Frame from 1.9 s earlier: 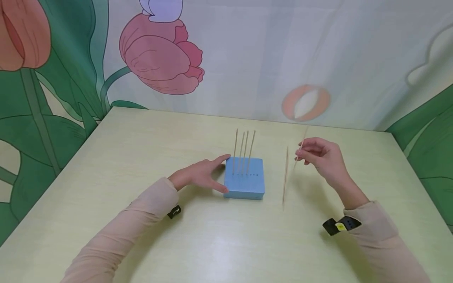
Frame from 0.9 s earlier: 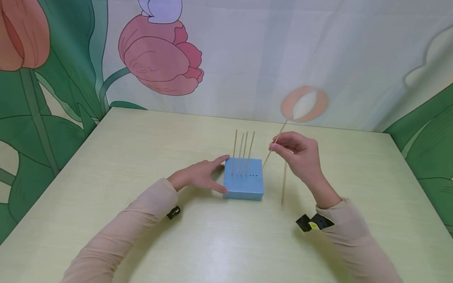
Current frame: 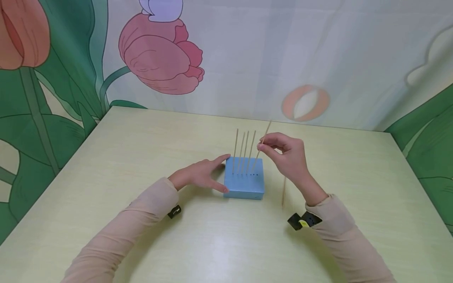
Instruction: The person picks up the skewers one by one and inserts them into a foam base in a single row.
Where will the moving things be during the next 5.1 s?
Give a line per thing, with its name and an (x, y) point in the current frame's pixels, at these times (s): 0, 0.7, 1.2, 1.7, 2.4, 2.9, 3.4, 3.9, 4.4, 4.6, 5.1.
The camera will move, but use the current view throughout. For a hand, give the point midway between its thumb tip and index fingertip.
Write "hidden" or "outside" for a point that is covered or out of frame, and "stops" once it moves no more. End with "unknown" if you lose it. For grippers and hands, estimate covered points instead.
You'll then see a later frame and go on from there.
thin wooden skewer: (285, 182) (285, 182) (285, 182) (285, 182) (285, 182) (288, 178) (292, 183) (297, 159) (287, 153) (281, 149) (270, 142)
right hand: (257, 145) (253, 152) (271, 148) (281, 155) (281, 158) (286, 154) (293, 144) (295, 140) (287, 137) (280, 137) (266, 136)

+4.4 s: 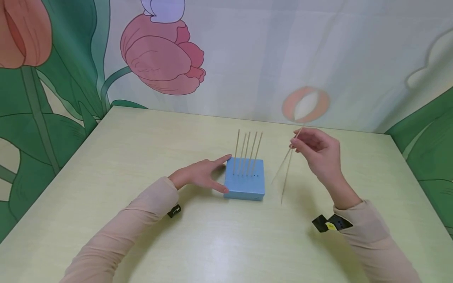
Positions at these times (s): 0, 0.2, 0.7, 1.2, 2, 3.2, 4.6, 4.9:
thin wooden skewer: (288, 154) (282, 150) (271, 143) (264, 148) (261, 154) stops
thin wooden skewer: (287, 177) (287, 177) (287, 177) (287, 177) (287, 177) (287, 175) (288, 162) (287, 162)
right hand: (288, 139) (280, 139) (267, 137) (261, 141) (271, 146) (285, 155) (287, 140) (285, 144)

